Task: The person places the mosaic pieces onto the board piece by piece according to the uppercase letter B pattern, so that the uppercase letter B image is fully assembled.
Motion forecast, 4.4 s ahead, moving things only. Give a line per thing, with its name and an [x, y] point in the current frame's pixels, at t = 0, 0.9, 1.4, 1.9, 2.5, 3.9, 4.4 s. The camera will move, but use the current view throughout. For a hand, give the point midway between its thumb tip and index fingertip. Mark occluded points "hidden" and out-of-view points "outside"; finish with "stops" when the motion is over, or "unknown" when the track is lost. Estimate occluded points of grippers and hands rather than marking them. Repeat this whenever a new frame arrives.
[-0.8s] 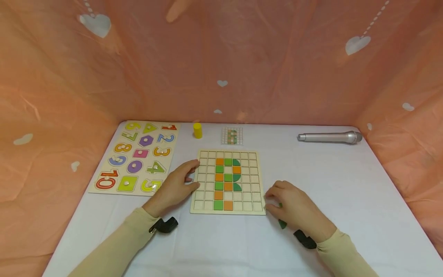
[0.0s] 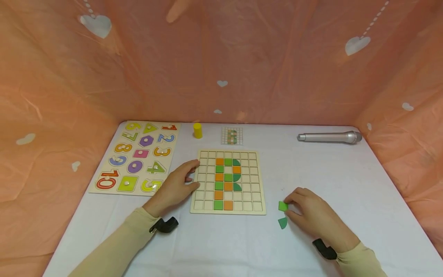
light green square mosaic piece: [282, 206] [240, 194] stops
right hand: [283, 209] [241, 196] [238, 197] [238, 197] [239, 195] [282, 223] [279, 224]

